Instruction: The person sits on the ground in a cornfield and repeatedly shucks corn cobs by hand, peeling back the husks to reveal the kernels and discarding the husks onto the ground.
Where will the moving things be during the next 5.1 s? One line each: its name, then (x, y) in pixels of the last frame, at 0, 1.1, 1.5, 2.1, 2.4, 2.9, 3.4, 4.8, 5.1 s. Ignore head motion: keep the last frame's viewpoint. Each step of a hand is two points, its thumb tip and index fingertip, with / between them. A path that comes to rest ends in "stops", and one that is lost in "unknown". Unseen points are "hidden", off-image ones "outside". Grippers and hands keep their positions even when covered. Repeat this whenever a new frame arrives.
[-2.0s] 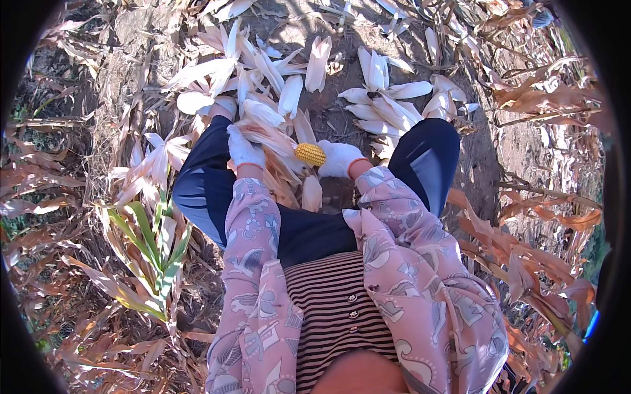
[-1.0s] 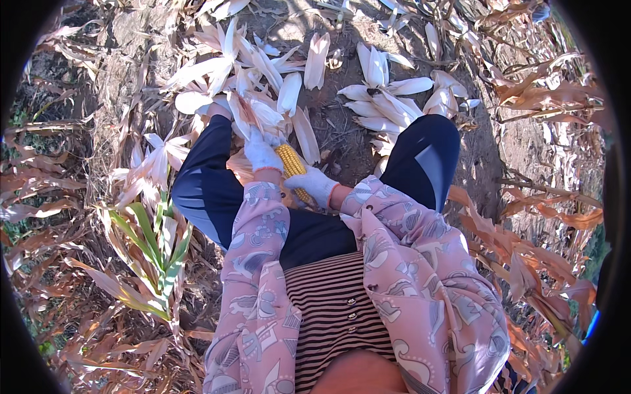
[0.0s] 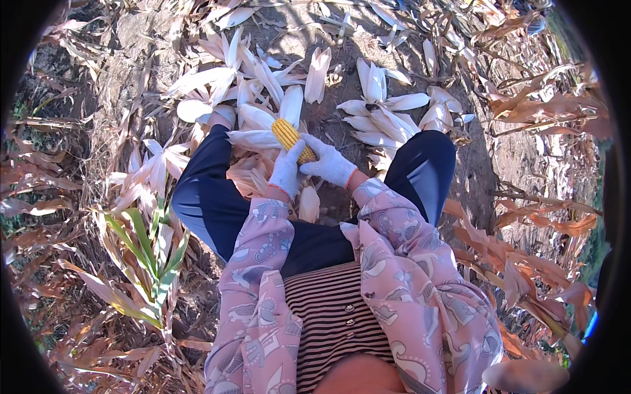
yellow corn cob: (292, 140) outside hidden hidden hidden hidden hidden hidden hidden
left hand: (296, 143)/(300, 137) (269, 134)/(263, 121) (282, 139)/(279, 127) (262, 106)/(258, 100) (233, 109)/(227, 104) (255, 114)/(252, 108) (265, 119)/(263, 112) (311, 160)/(307, 154) (286, 144)/(289, 126)
right hand: (303, 165)/(303, 136) outside (338, 132)/(333, 124) (337, 101)/(336, 98) (237, 38)/(237, 26) (218, 140)/(201, 119) (285, 121)/(273, 96) (370, 54)/(366, 49) (369, 108)/(377, 106)

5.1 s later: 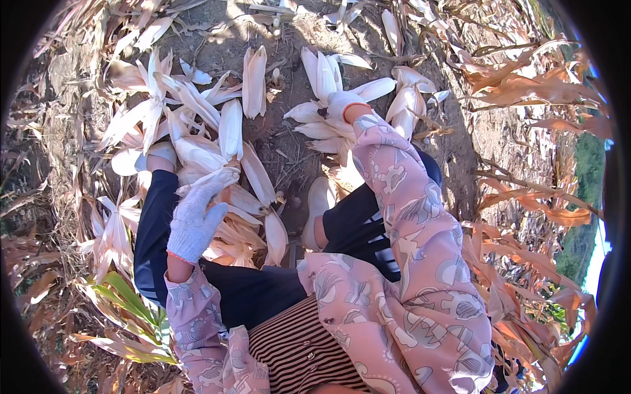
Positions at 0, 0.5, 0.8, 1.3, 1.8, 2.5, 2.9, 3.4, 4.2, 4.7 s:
ear of corn: (321, 75) (321, 75) (321, 75) (318, 65) (322, 58) (217, 109) (229, 139) (192, 153) (181, 163) (185, 155)
left hand: (225, 206)/(223, 182) (224, 212)/(217, 192) (223, 216)/(217, 198) (237, 222)/(231, 204) (239, 228)/(231, 213) (220, 192)/(247, 178) (206, 183)/(209, 173) (173, 183)/(170, 161) (162, 165)/(169, 157) (169, 160)/(187, 149)
right hand: (324, 112)/(333, 105) (326, 116)/(333, 108) (333, 113)/(343, 105) (312, 80)/(318, 64) (321, 73)/(335, 60) (237, 128)/(211, 111) (234, 146)/(219, 149) (213, 121)/(181, 165) (176, 152)/(180, 148) (177, 135)/(174, 133)

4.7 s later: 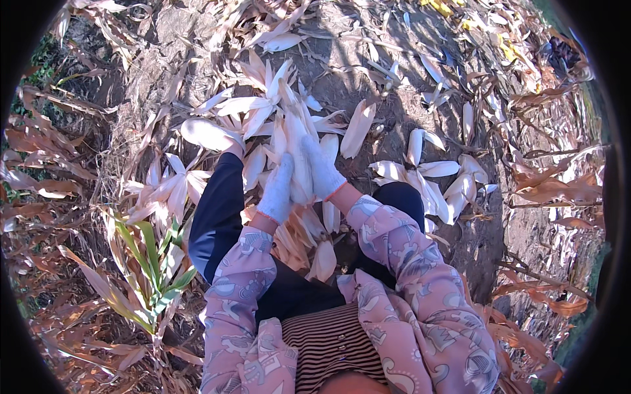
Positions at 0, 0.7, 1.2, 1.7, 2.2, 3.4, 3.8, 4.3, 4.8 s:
ear of corn: (299, 160) (316, 135) (310, 147) (341, 127) (322, 137) (289, 158) (299, 156) (290, 153) (292, 158)
corn husk strip: hidden (227, 146) (274, 161) hidden hidden hidden hidden hidden hidden
left hand: (286, 157)/(297, 156) (236, 148)/(254, 145) (285, 170)/(297, 178) (312, 182)/(293, 152) (295, 170)/(287, 153) (276, 162)/(275, 156) (290, 161)/(294, 160) (275, 158)/(277, 161) (220, 168)/(240, 156)
right hand: (302, 141)/(293, 138) (324, 126)/(313, 126) (322, 123)/(299, 127) (371, 109)/(345, 98) (343, 114)/(312, 113) (303, 138)/(299, 132) (308, 143)/(305, 123) (307, 139)/(304, 127) (313, 131)/(307, 133)

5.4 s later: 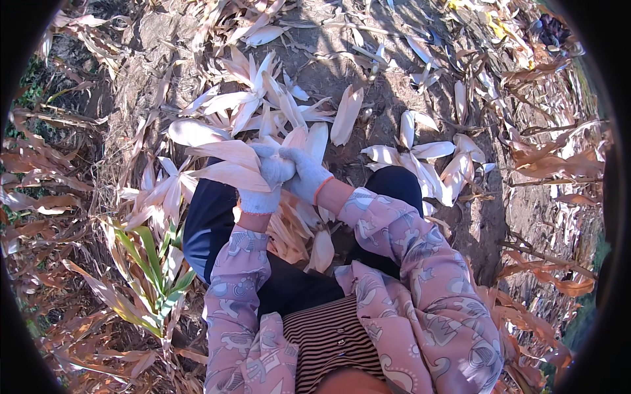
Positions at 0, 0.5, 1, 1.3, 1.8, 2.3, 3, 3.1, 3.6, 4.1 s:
ear of corn: (295, 143) (286, 133) (285, 120) (311, 104) (274, 156) (264, 150) (272, 157) (274, 147) (277, 154) (280, 146)
broad corn husk leaves: (233, 165) (221, 150) (224, 153) hidden hidden hidden hidden hidden hidden hidden
corn husk leaves: hidden hidden hidden hidden hidden hidden hidden hidden (251, 142) (237, 141)
left hand: (261, 156)/(267, 151) (241, 150)/(256, 151) (245, 155)/(259, 160) (264, 152)/(251, 150) (254, 150)/(265, 142) (255, 150)/(264, 143) (255, 150)/(260, 150) (260, 151)/(260, 151) (245, 158)/(244, 151) (234, 154)/(226, 144)
right hand: (283, 150)/(274, 151) (275, 149)/(275, 137) (283, 143)/(281, 121) (324, 98)/(302, 101) (283, 141)/(278, 135) (271, 165)/(279, 140) (266, 163)/(273, 136) (272, 152)/(277, 132) (289, 130)/(283, 131) (297, 125)/(298, 125)

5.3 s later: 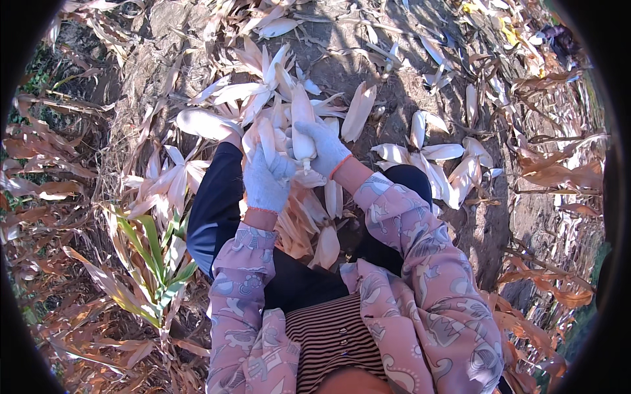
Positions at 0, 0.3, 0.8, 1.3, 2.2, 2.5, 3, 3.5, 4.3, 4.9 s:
ear of corn: (303, 125) (309, 116) (316, 116) (301, 125) (288, 143) (298, 141) (312, 117) (289, 138) (290, 152) (320, 119)
inner corn husks with silk: hidden hidden hidden hidden (265, 130) (262, 147) (250, 133) (299, 199) hidden hidden
left hand: (257, 142)/(265, 148) (272, 150)/(267, 139) (271, 145)/(280, 147) (273, 139)/(265, 131) (269, 144)/(271, 136) (259, 147)/(265, 140) (261, 144)/(268, 135) (247, 138)/(239, 126) (264, 136)/(271, 143) (315, 170)/(311, 178)
right hand: (300, 124)/(296, 117) (330, 99)/(306, 105) (331, 101)/(307, 106) (317, 108)/(298, 110) (279, 149)/(286, 132) (295, 134)/(288, 132) (304, 120)/(307, 108) (292, 155)/(293, 129) (290, 164)/(286, 138) (327, 107)/(328, 103)

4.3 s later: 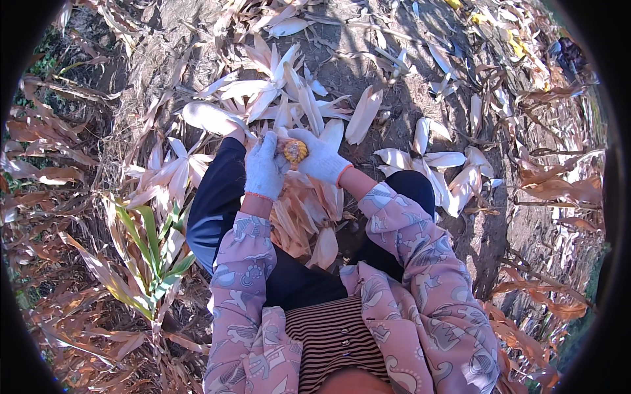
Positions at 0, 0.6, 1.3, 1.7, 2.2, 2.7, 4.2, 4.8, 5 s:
ear of corn: (295, 151) (326, 120) (316, 129) (310, 135) (308, 136) (304, 137) (319, 140) (319, 140) (331, 136)
left hand: (270, 133)/(277, 141) (319, 170)/(314, 178) (316, 159)/(289, 130) (325, 164)/(303, 136) (320, 165)/(304, 141) (310, 165)/(305, 147) (327, 173)/(311, 160) (328, 176)/(309, 158) (323, 182)/(304, 151)
right hand: (294, 163)/(291, 137) (334, 109)/(335, 105) (311, 120)/(318, 103) (307, 127)/(314, 103) (298, 137)/(315, 105) (292, 154)/(307, 114) (306, 128)/(319, 118) (308, 127)/(316, 119) (325, 122)/(328, 118)

